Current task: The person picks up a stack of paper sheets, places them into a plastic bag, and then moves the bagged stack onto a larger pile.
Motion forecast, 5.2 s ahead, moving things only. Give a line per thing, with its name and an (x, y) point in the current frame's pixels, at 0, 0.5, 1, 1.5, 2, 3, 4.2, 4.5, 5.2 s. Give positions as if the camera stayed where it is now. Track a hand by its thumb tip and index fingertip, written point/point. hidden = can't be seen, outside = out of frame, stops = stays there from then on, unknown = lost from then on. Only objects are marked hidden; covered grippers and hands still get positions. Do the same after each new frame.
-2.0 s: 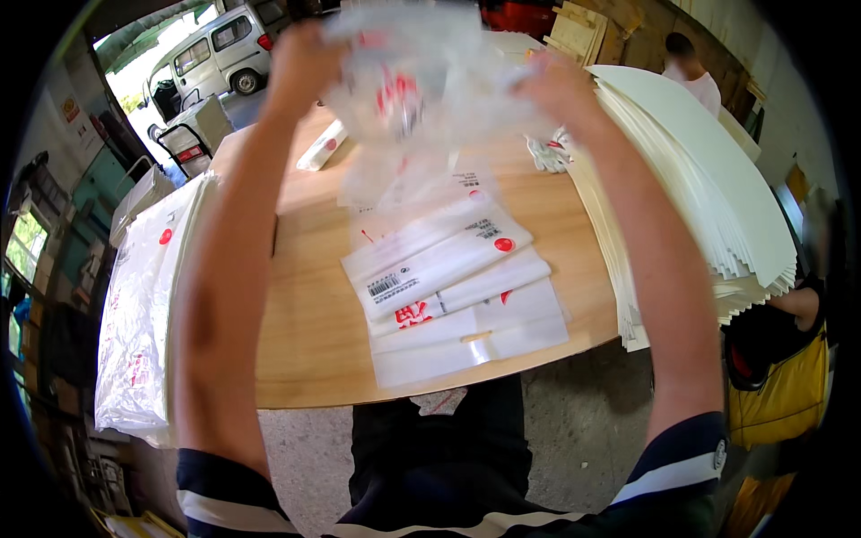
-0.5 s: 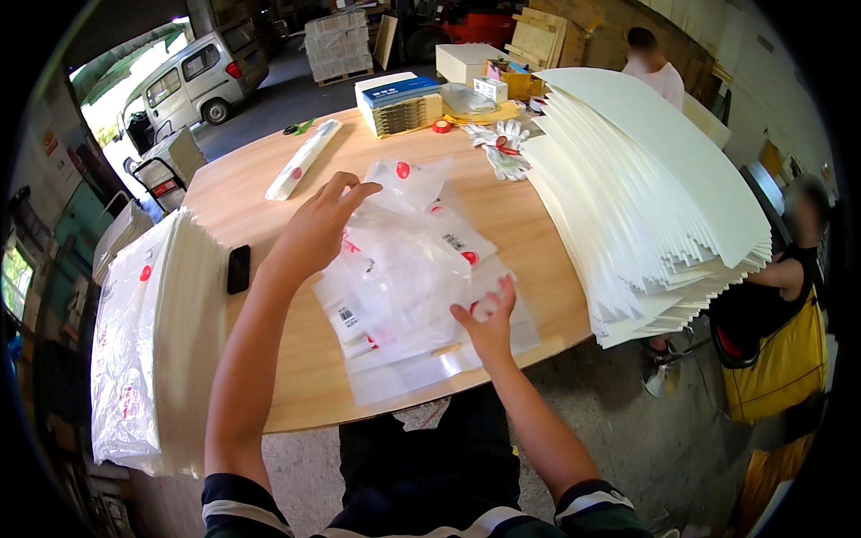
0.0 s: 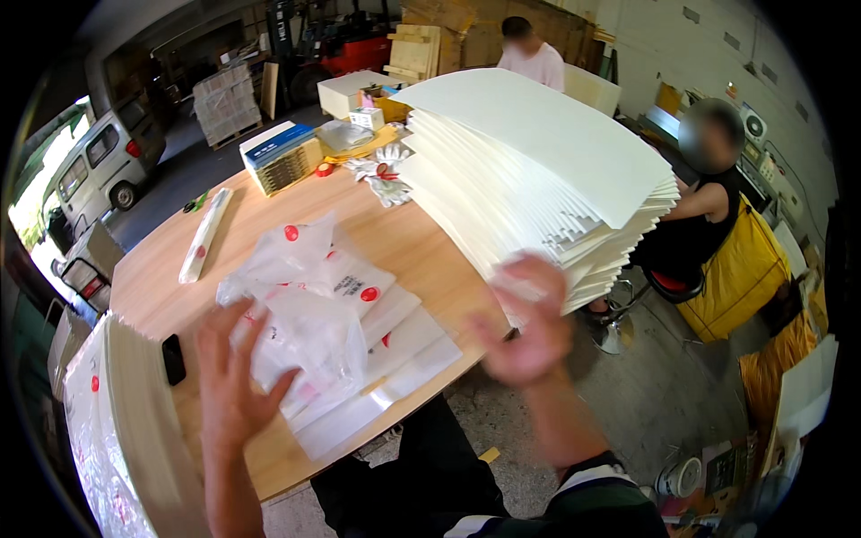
clear plastic bag with red print: (296, 303) (296, 303) (296, 303) (296, 303) (296, 303) (296, 303) (292, 308) (324, 325) (347, 309)
thin stack of white paper sheets: (545, 128) (551, 127) (553, 264) (503, 301) (482, 317) (477, 308) (397, 363) (368, 329) (361, 320)
left hand: (290, 371)/(262, 310) (442, 411)/(451, 380) (469, 245)/(494, 243) (413, 368)/(411, 316) (432, 427)/(418, 382) (448, 440)/(414, 379) (358, 390)/(359, 373) (429, 471)/(438, 459) (335, 462)/(322, 441)
right hand: (470, 315)/(488, 287) (621, 217)/(618, 202) (527, 439)/(527, 414) (646, 273)/(619, 278) (564, 381)/(565, 374) (505, 418)/(501, 406) (450, 399)/(454, 388) (409, 358)/(403, 337) (398, 333)/(380, 305)

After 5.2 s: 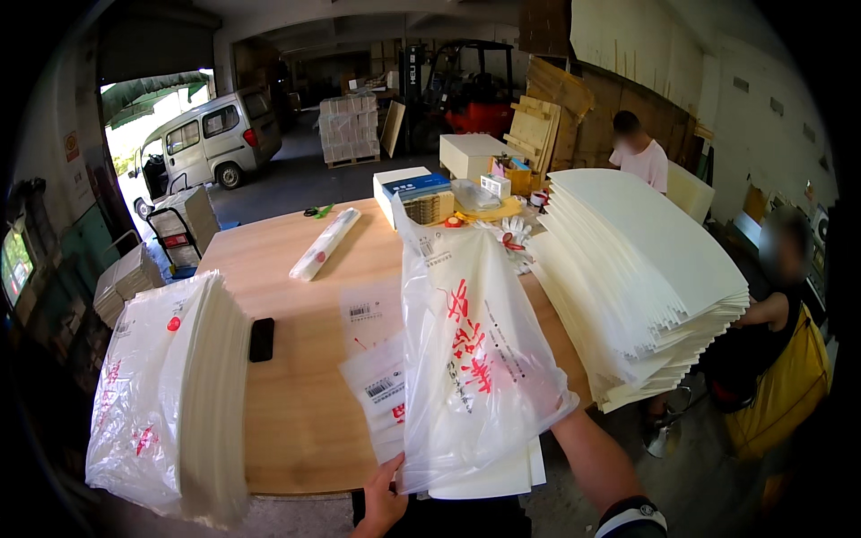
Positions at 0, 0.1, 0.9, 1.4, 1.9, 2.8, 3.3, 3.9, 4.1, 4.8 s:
clear plastic bag with red print: (471, 350) (478, 348) (452, 376) (455, 384) (469, 389) (472, 385) (480, 388) (466, 389) stops
thin stack of white paper sheets: (474, 363) (478, 362) (450, 380) (455, 387) (468, 392) (471, 388) (478, 388) (466, 385) stops
left hand: (405, 479)/(405, 457) (408, 477)/(408, 456) (404, 488)/(406, 474) (408, 491)/(409, 476) (421, 496)/(422, 481) (474, 466)/(471, 464) (476, 485)/(475, 484) (400, 510)/(411, 498) (379, 486)/(372, 468) (408, 462)/(407, 445)
right hand: (506, 382)/(499, 354) (500, 377)/(498, 352) (526, 376)/(509, 363) (532, 418)/(509, 406) (551, 442)/(523, 422) (490, 474)/(495, 457) (515, 458)/(514, 447) (511, 446)/(508, 437) (512, 445)/(509, 435) (572, 433)/(558, 438)

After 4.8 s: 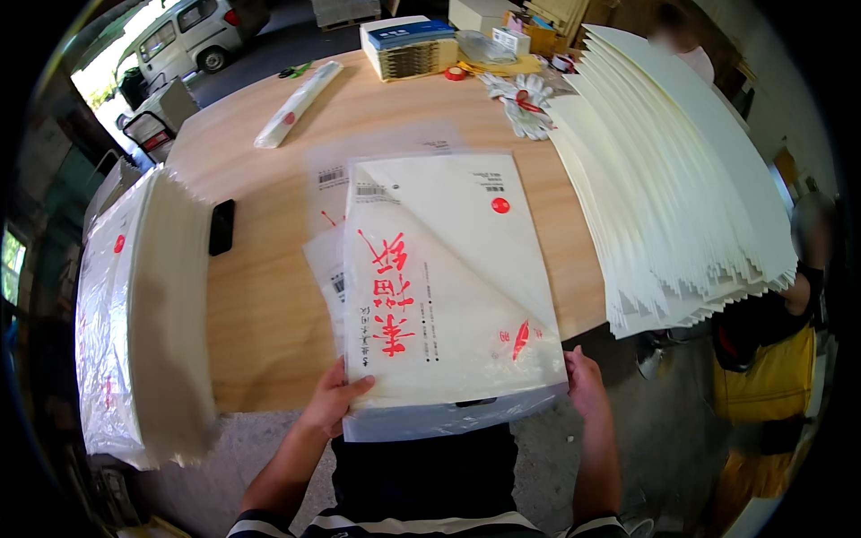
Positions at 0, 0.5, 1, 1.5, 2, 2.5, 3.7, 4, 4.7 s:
clear plastic bag with red print: (451, 289) (448, 282) (88, 287) (112, 324) (112, 327) (128, 305) (106, 299) stops
thin stack of white paper sheets: (451, 282) (444, 275) (96, 272) (116, 309) (118, 316) (132, 299) (108, 296) stops
clear plastic bag with red print: (327, 276) (327, 276) (327, 276) (327, 276) (327, 276) (327, 276) (414, 277) (431, 274) (427, 238)
left hand: (373, 378)/(375, 353) (357, 372)/(341, 330) (55, 357)/(40, 320) (93, 404)/(84, 388) (75, 359)/(73, 368) (87, 293)/(96, 323) (313, 257)/(307, 235) (368, 240)/(355, 222) (381, 150)/(376, 123)
right hand: (573, 351)/(556, 354) (568, 356)/(563, 335) (142, 320)/(146, 303) (120, 398)/(135, 395) (124, 337)/(151, 310) (133, 329)/(155, 279) (438, 339)/(438, 319) (433, 354)/(435, 327) (437, 363)/(437, 337)

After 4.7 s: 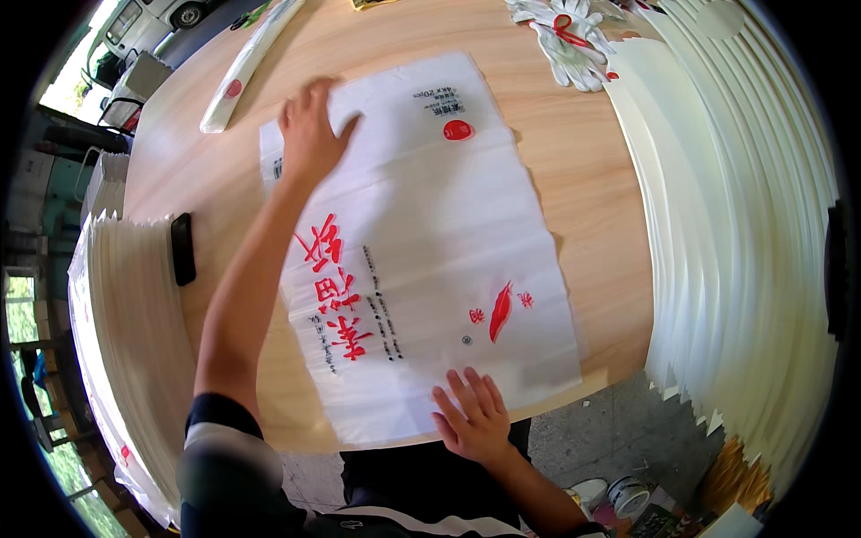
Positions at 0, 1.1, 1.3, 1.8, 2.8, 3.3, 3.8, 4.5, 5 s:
clear plastic bag with red print: (424, 256) (407, 288) (405, 291) (405, 293) (390, 286) (376, 294) (371, 301) (241, 114) outside
left hand: (352, 116)/(336, 79) (412, 407)/(408, 390) (407, 403)/(401, 395) (414, 396)/(399, 389) (314, 329)/(302, 325) (357, 363)/(332, 321) (347, 337)/(362, 301) (82, 187)/(76, 170) (169, 234)/(167, 216)
right hand: (438, 412)/(438, 388) (488, 399)/(481, 395) (489, 396)/(487, 396) (488, 398)/(496, 395) (463, 355)/(458, 344) (435, 364)/(443, 303) (406, 374)/(417, 317) (556, 115)/(561, 101) (568, 161)/(581, 86)

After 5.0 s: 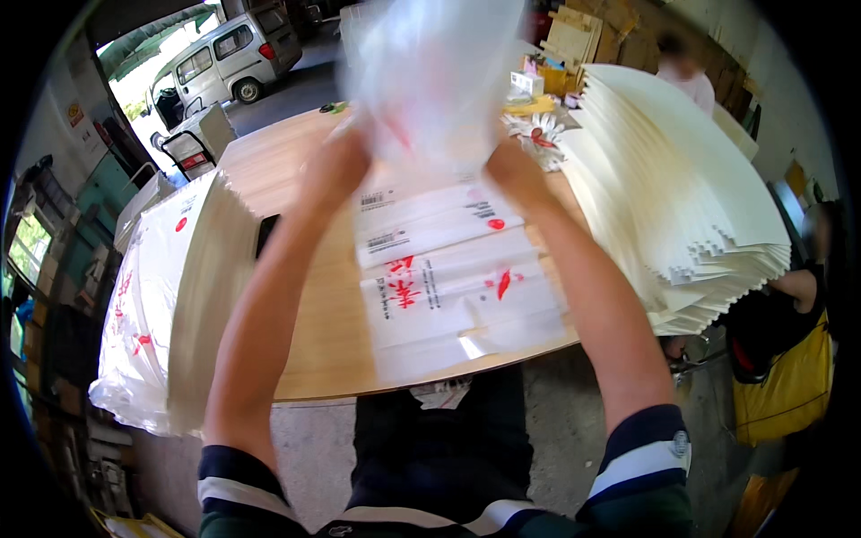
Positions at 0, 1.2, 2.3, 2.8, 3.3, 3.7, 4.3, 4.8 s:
clear plastic bag with red print: (430, 81) (414, 175) (430, 202) (434, 221) (419, 215) (426, 187) (429, 225) (429, 225)
left hand: (344, 171)/(339, 168) (392, 154)/(399, 138) (347, 224)/(351, 198) (349, 239)/(353, 222) (335, 227)/(333, 216) (352, 229)/(343, 214) (450, 408)/(477, 394) (530, 411)/(554, 409)
right hand: (510, 152)/(513, 134) (466, 269)/(476, 255) (508, 219)/(512, 209) (511, 238)/(518, 223) (505, 231)/(506, 220) (505, 228)/(516, 214) (519, 290)/(540, 245) (723, 283)/(738, 264)

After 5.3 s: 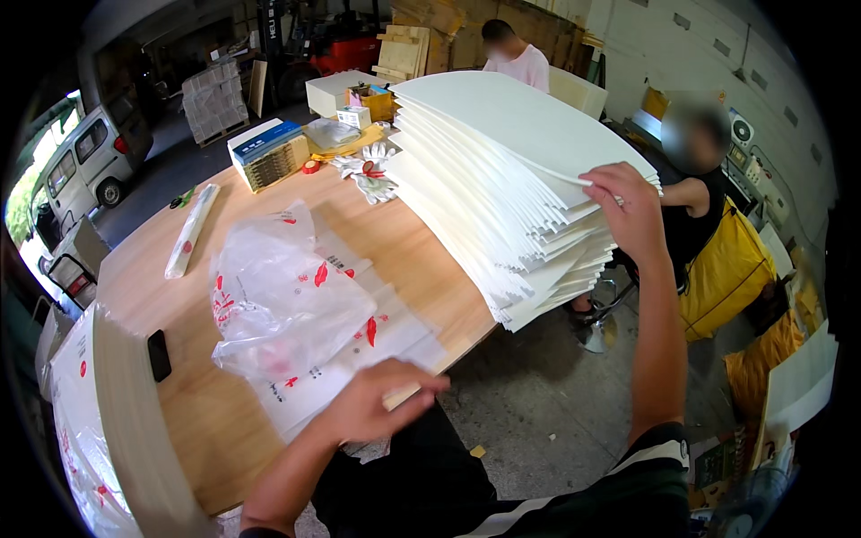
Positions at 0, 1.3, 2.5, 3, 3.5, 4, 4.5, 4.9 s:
clear plastic bag with red print: (285, 296) (285, 296) (285, 296) (285, 296) (279, 288) (272, 275) (328, 282) (344, 288)
thin stack of white paper sheets: (525, 121) (486, 253) (456, 305) (467, 277) (399, 367) (358, 358) (344, 314) (348, 310)
left hand: (427, 395)/(440, 378) (412, 348)/(399, 296) (454, 435)/(421, 375) (406, 418)/(363, 372) (231, 303)/(229, 292) (302, 319)/(296, 311) (335, 436)/(318, 407) (323, 447)/(315, 428)
right hand: (590, 193)/(586, 180) (627, 280)/(614, 262) (506, 414)/(499, 401) (524, 404)/(523, 394) (517, 428)/(518, 416) (422, 379)/(425, 369) (372, 350)/(373, 328) (371, 306)/(379, 293)

